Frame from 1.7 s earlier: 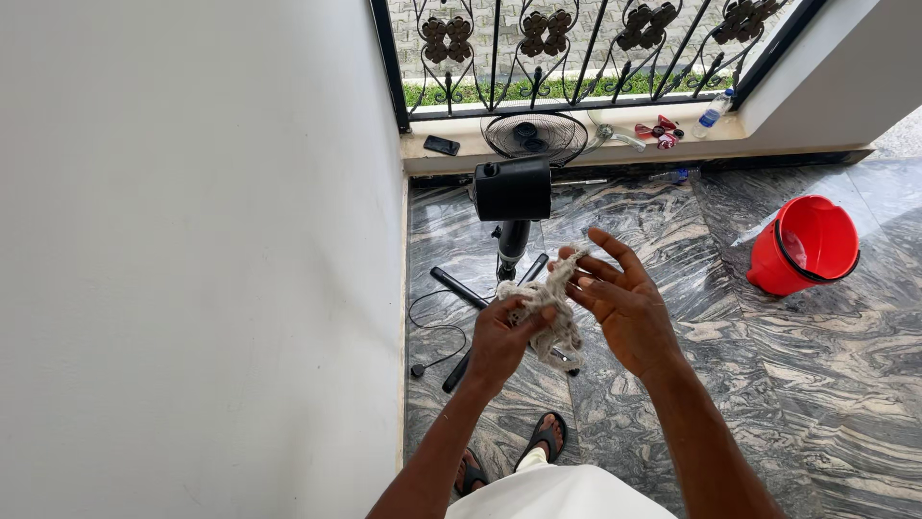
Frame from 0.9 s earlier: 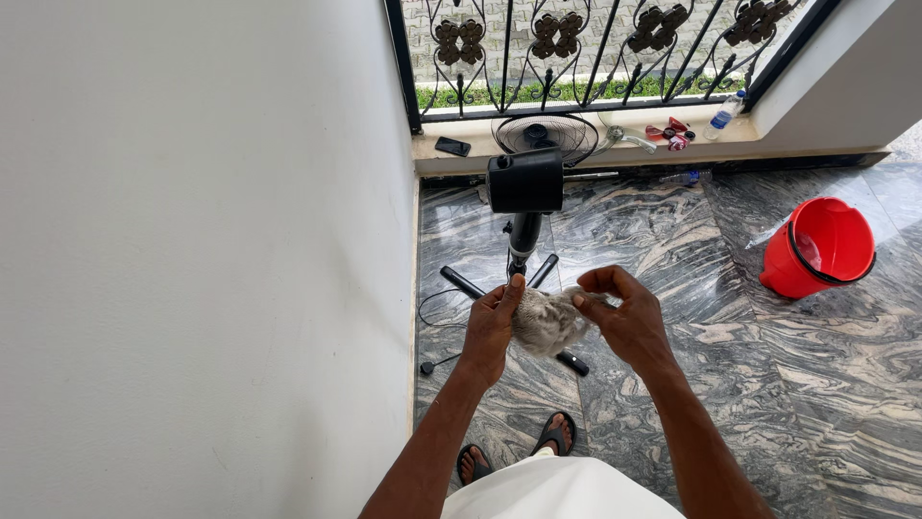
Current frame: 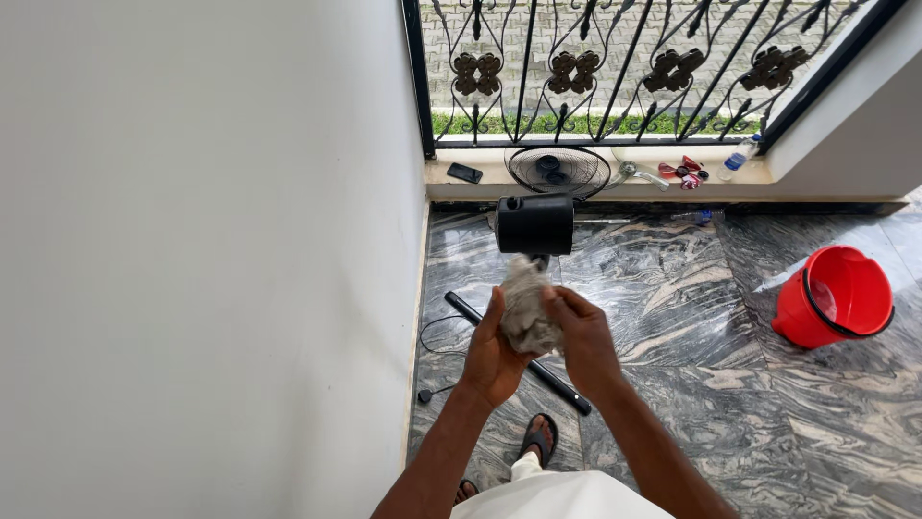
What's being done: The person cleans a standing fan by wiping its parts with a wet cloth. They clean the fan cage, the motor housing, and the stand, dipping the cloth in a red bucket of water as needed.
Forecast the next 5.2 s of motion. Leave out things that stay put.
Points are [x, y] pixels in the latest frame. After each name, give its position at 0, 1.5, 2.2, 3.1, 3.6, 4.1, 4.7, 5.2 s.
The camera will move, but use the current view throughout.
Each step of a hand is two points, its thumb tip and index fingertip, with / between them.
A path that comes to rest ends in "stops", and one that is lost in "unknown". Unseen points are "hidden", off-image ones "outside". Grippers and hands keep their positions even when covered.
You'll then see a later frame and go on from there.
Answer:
off-white cleaning cloth: [527, 306] [522, 189] [507, 241] [553, 190] [565, 194] [569, 192] [578, 193] [556, 222]
left hand: [496, 296]/[527, 292] [521, 187]/[526, 189] [502, 232]/[504, 228] [571, 203]/[567, 191] [580, 207]/[579, 193] [586, 193]/[590, 202] [585, 190]/[580, 190] [572, 260]/[590, 236]
right hand: [547, 292]/[537, 289] [554, 252]/[560, 182] [554, 255]/[564, 187] [549, 252]/[582, 168] [559, 257]/[582, 164] [565, 261]/[579, 181] [564, 260]/[593, 187] [569, 277]/[581, 205]

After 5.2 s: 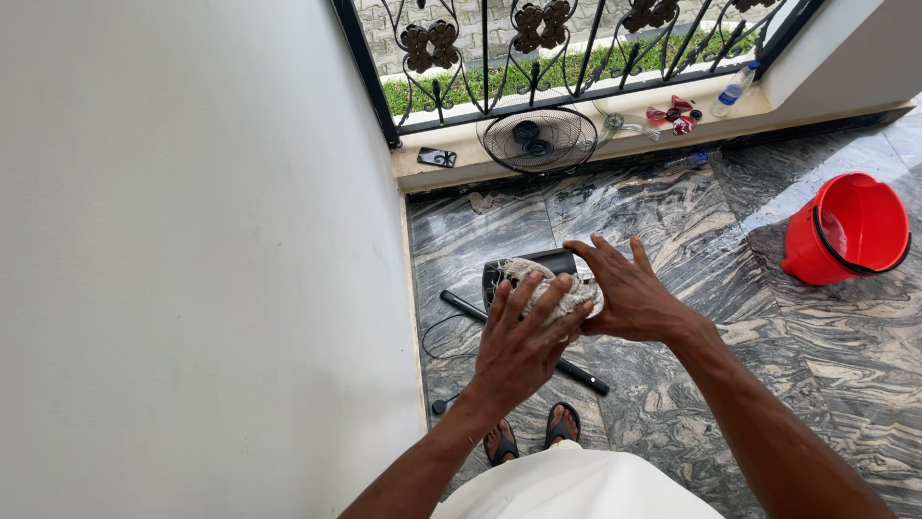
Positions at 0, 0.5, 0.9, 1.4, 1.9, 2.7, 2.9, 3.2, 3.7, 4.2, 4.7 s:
off-white cleaning cloth: [547, 290] [568, 250] [528, 243] [488, 271] [512, 315] [545, 288] [570, 290] [549, 294] [546, 236] [551, 241] [503, 302]
left hand: [574, 335]/[592, 307] [580, 258]/[577, 246] [541, 233]/[549, 234] [480, 251]/[503, 251] [486, 306]/[487, 299] [576, 301]/[542, 288] [551, 296]/[533, 283] [577, 297]/[538, 287] [587, 244]/[572, 221] [597, 256]/[580, 234] [503, 308]/[480, 296]
right hand: [570, 339]/[570, 244] [566, 334]/[596, 219] [568, 333]/[569, 248] [570, 331]/[553, 243] [566, 319]/[556, 234] [600, 257]/[561, 211] [602, 259]/[560, 214] [604, 259]/[561, 216] [607, 278]/[580, 206] [572, 295]/[573, 197] [571, 304]/[576, 202]

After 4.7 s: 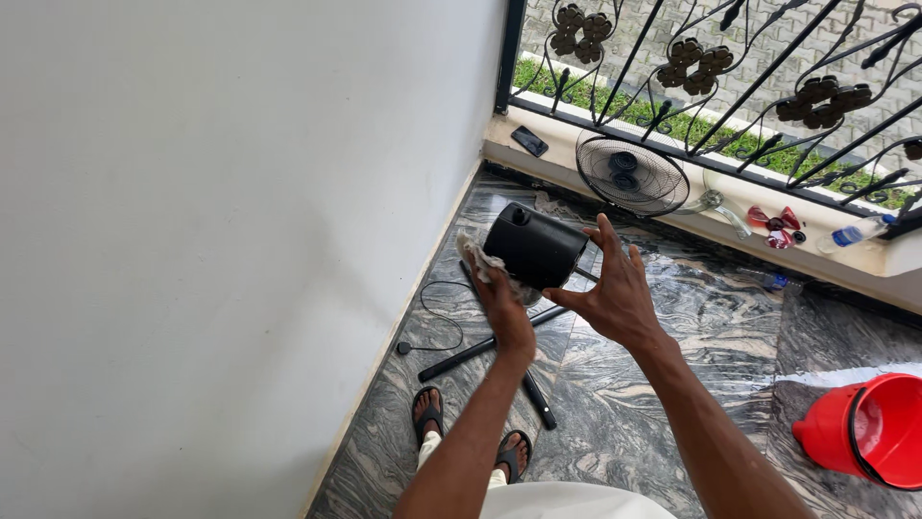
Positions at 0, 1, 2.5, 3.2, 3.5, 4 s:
off-white cleaning cloth: [491, 268] [489, 265] [540, 218] [511, 223] [523, 206] [529, 214]
left hand: [486, 270]/[477, 254] [515, 268]/[492, 265] [487, 251]/[448, 244] [474, 254]/[466, 255] stops
right hand: [545, 299]/[605, 215] [550, 301]/[600, 223] [558, 206]/[557, 183] [524, 217]/[526, 214] [532, 206]/[515, 197] [534, 208]/[529, 204]

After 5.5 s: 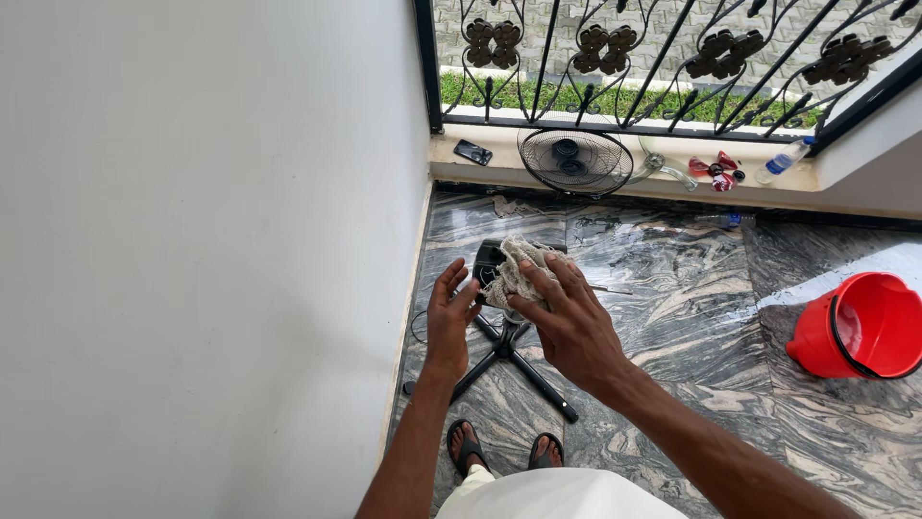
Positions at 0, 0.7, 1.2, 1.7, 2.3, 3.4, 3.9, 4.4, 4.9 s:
off-white cleaning cloth: [519, 274] [556, 246] [511, 248] [507, 319] [516, 259] [518, 278] [500, 266] [508, 311] [544, 331]
left hand: [471, 283]/[463, 262] [472, 265]/[477, 258] [473, 265]/[482, 258] [434, 318]/[451, 295] [512, 263]/[517, 238] [526, 320]/[532, 299] [485, 258]/[500, 247] [490, 294]/[512, 281] [530, 326]/[522, 309]
right hand: [537, 318]/[511, 302] [548, 228]/[537, 236] [510, 286]/[498, 259] [513, 343]/[520, 292] [546, 303]/[553, 247] [549, 307]/[554, 255] [554, 306]/[561, 252] [547, 303]/[557, 247] [554, 298]/[559, 249]

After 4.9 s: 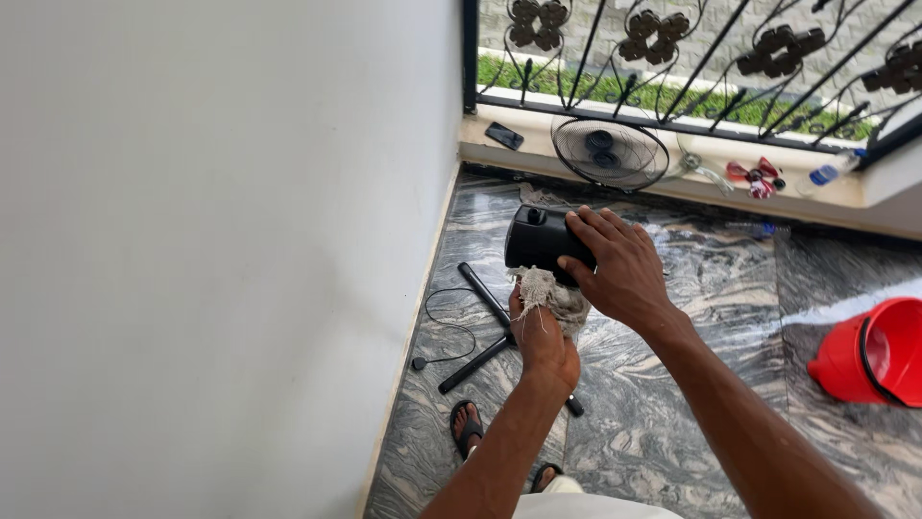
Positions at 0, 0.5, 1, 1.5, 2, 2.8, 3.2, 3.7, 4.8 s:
off-white cleaning cloth: [547, 297] [506, 238] [568, 260] [603, 296] [515, 204] [521, 217] [571, 377] [567, 367] [531, 262]
left hand: [535, 290]/[527, 274] [523, 245]/[486, 219] [589, 276]/[576, 251] [572, 290]/[581, 262] [563, 256]/[481, 187] [541, 243]/[478, 193] [515, 306]/[493, 304] [535, 351]/[541, 345] [511, 278]/[500, 252]
right hand: [562, 263]/[573, 216] [631, 258]/[642, 213] [620, 250]/[605, 234] [607, 285]/[598, 252] [513, 196]/[517, 182] [521, 237]/[515, 208] [593, 360]/[575, 344] [599, 353]/[574, 333] [533, 269]/[541, 252]

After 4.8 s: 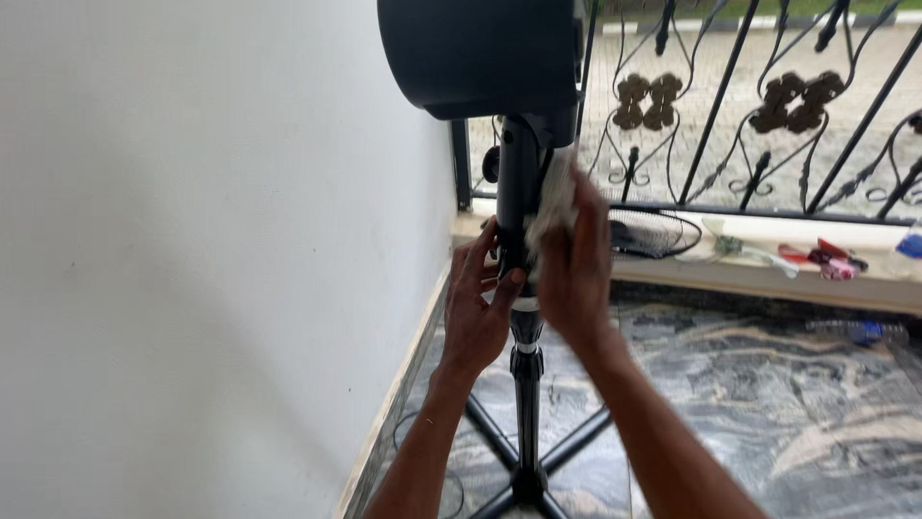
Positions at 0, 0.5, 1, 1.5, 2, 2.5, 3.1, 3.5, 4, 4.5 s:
off-white cleaning cloth: [553, 202] [558, 295] [539, 136] [541, 131] [514, 204] [515, 174] [501, 113] [493, 183] [522, 232] [545, 348]
left hand: [520, 269]/[495, 218] [564, 349]/[536, 289] [558, 163]/[529, 117] [557, 155]/[532, 104] [528, 225]/[507, 190] [519, 178]/[506, 140] [503, 112]/[489, 77] [494, 182]/[501, 168] [546, 244]/[535, 211] [552, 377]/[555, 344]
right hand: [558, 219]/[569, 172] [566, 314]/[567, 274] [565, 254]/[558, 231] [560, 254]/[539, 227] [563, 250]/[536, 235] [567, 255]/[539, 239] [567, 257]/[542, 231] [569, 259]/[540, 245] [574, 256]/[550, 230] [600, 322]/[582, 281]

